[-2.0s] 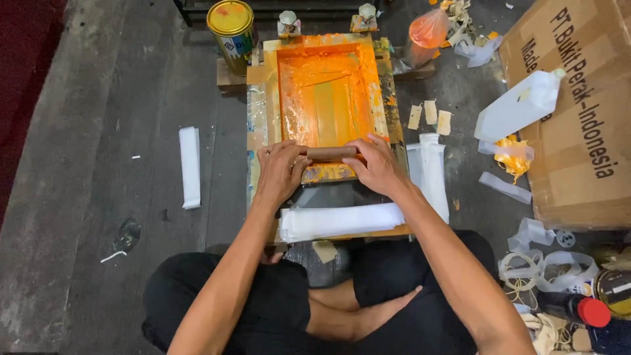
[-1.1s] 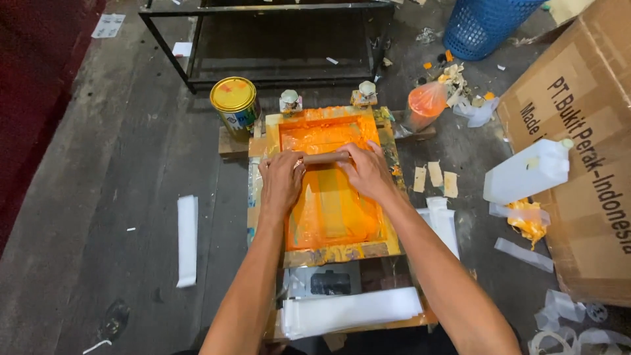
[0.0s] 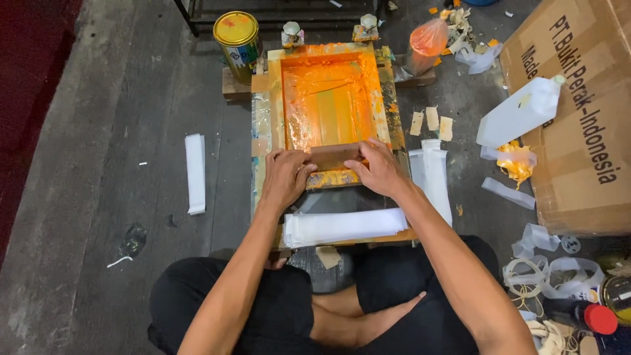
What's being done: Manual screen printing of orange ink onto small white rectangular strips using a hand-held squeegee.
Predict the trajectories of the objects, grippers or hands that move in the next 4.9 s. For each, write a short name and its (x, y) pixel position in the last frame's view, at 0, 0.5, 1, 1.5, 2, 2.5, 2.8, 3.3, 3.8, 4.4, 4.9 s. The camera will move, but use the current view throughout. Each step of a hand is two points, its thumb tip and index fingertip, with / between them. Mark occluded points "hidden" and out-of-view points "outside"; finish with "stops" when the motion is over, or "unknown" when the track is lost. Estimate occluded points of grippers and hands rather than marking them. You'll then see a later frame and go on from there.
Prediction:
wooden squeegee: (334, 156) (328, 109) (329, 126) (333, 158) (332, 136) (326, 117) (327, 141) (331, 162) (331, 129) (327, 132) (332, 163)
left hand: (315, 166)/(312, 162) (305, 114)/(311, 108) (306, 130)/(310, 126) (311, 166)/(312, 163) (314, 140)/(315, 135) (306, 121)/(309, 113) (309, 145)/(310, 138) (311, 173)/(311, 167) (310, 133)/(313, 126) (305, 135)/(312, 126) (310, 171)/(311, 168)
right hand: (347, 162)/(354, 159) (343, 110)/(340, 105) (345, 128)/(345, 123) (348, 161)/(350, 155) (349, 138)/(346, 129) (344, 119)/(340, 113) (347, 143)/(343, 136) (347, 167)/(350, 160) (347, 134)/(345, 122) (344, 136)/(340, 127) (346, 168)/(349, 162)

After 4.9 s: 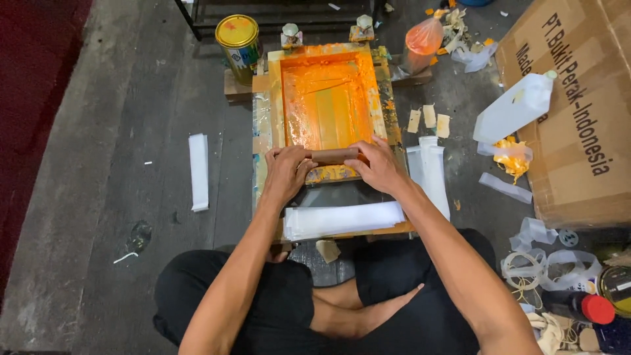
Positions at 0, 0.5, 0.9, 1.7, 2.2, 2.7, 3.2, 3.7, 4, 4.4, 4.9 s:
wooden squeegee: (333, 156) (336, 141) (328, 105) (330, 159) (333, 152) (325, 111) (328, 152) (333, 164) (328, 128) (324, 109) (327, 151)
left hand: (313, 164)/(314, 161) (314, 147)/(316, 141) (307, 111)/(312, 104) (311, 164)/(312, 157) (310, 160)/(312, 157) (305, 114)/(309, 107) (307, 157)/(310, 151) (311, 173)/(312, 170) (306, 134)/(312, 125) (304, 113)/(308, 107) (307, 157)/(309, 150)
right hand: (347, 161)/(350, 156) (348, 145)/(349, 139) (342, 110)/(340, 102) (343, 161)/(346, 154) (347, 160)/(351, 152) (343, 113)/(337, 105) (342, 154)/(344, 146) (345, 169)/(349, 162) (344, 131)/(344, 123) (339, 111)/(336, 104) (341, 153)/(343, 146)

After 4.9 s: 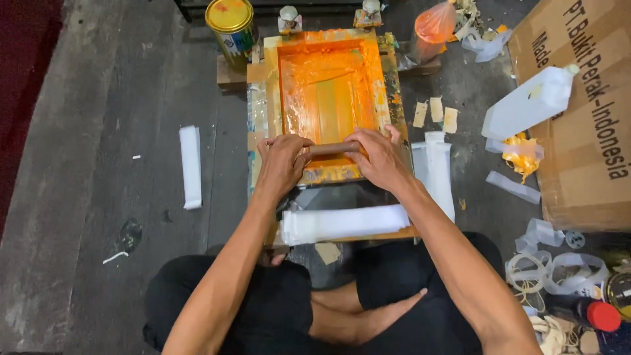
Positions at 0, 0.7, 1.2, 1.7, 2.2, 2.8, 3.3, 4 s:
wooden squeegee: (332, 149) (335, 156) (330, 105) (330, 144) (333, 156) (327, 98) (328, 141) (333, 159)
left hand: (311, 154)/(312, 148) (311, 163)/(313, 158) (307, 111)/(314, 100) (308, 150)/(312, 140) (311, 167)/(311, 164) (305, 104)/(313, 95) (307, 148)/(311, 139) (305, 168)/(311, 168)
right hand: (347, 151)/(348, 143) (346, 161)/(356, 155) (347, 105)/(342, 100) (349, 145)/(347, 139) (346, 161)/(353, 156) (344, 99)/(341, 92) (347, 143)/(346, 136) (348, 166)/(351, 161)

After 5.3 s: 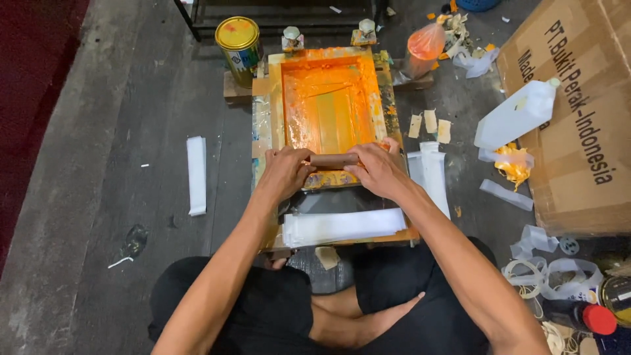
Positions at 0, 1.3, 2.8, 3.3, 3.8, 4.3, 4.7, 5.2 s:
wooden squeegee: (333, 161) (379, 137) (342, 72) stops
wooden printing screen with orange ink: (328, 115) (328, 115) (331, 73) (331, 98) (322, 110) (329, 114) stops
translucent white strip: hidden hidden (330, 141) (333, 183) (331, 178) (176, 134) (192, 152) (213, 164)
left hand: (308, 168)/(312, 165) (297, 193)/(276, 158) (273, 101)/(261, 85) (288, 152)/(272, 129) (288, 187)/(269, 162) (163, 130)/(201, 154) (192, 182)/(198, 184) (191, 187)/(191, 186)
right hand: (348, 165)/(350, 158) (378, 143)/(394, 135) (343, 183)/(337, 175) (373, 196)/(365, 195) (382, 155)/(373, 155) (191, 143)/(187, 145) (203, 162)/(209, 159) (219, 182)/(220, 179)

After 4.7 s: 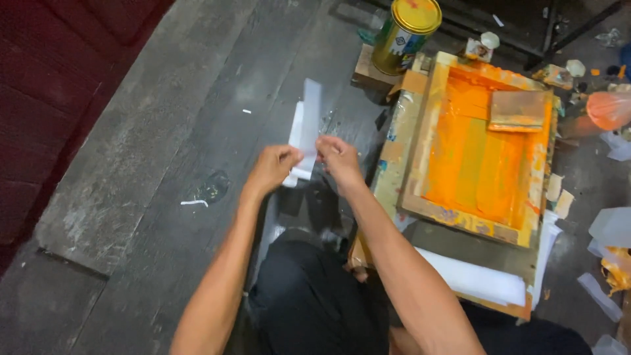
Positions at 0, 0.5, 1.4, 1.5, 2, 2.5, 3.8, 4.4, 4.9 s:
wooden squeegee: (517, 111) (517, 111) (517, 111) (517, 111) (517, 111) (517, 111) (598, 230) outside outside
translucent white strip: (310, 126) (310, 140) (309, 137) (309, 137) (300, 141) (306, 145) stops
translucent white strip: hidden hidden hidden hidden hidden hidden (455, 277) (474, 276) (508, 272)
left hand: (296, 157)/(299, 161) (281, 156)/(279, 152) (292, 151)/(290, 146) (292, 152)/(289, 146) (295, 161)/(291, 152) (398, 135)/(400, 124) (445, 184)/(448, 172) (440, 267)/(448, 250) (462, 256)/(460, 256)
right hand: (319, 143)/(321, 139) (307, 160)/(308, 157) (310, 156)/(315, 146) (312, 152)/(320, 140) (316, 154)/(320, 142) (438, 139)/(447, 124) (509, 219)/(513, 223) (511, 261)/(518, 254) (524, 276)/(560, 270)

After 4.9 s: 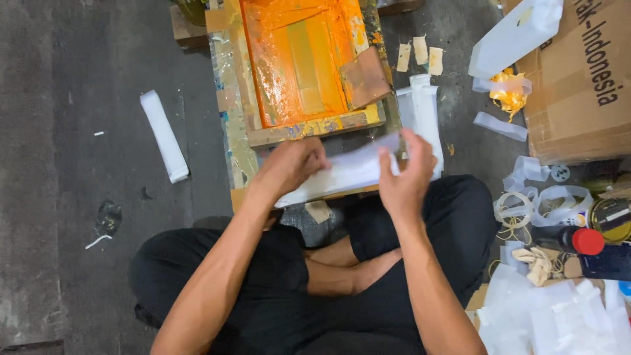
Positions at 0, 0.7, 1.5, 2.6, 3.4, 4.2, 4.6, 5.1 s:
wooden printing screen with orange ink: (306, 61) (306, 61) (304, 44) (303, 7) (304, 6) (306, 9) (307, 26) (303, 49)
translucent white strip: (355, 158) (362, 83) (362, 184) (310, 103) (311, 98) (311, 96) (315, 112) hidden
left hand: (322, 165)/(321, 166) (299, 137)/(291, 115) (261, 134)/(236, 97) (230, 64)/(201, 34) (228, 64)/(201, 30) (231, 66)/(204, 33) (255, 113)/(231, 78) (269, 149)/(248, 121)
right hand: (380, 151)/(401, 128) (363, 90)/(357, 90) (359, 169)/(353, 168) (324, 137)/(318, 124) (321, 139)/(320, 126) (316, 136)/(319, 120) (343, 142)/(342, 163) (338, 134)/(336, 136)

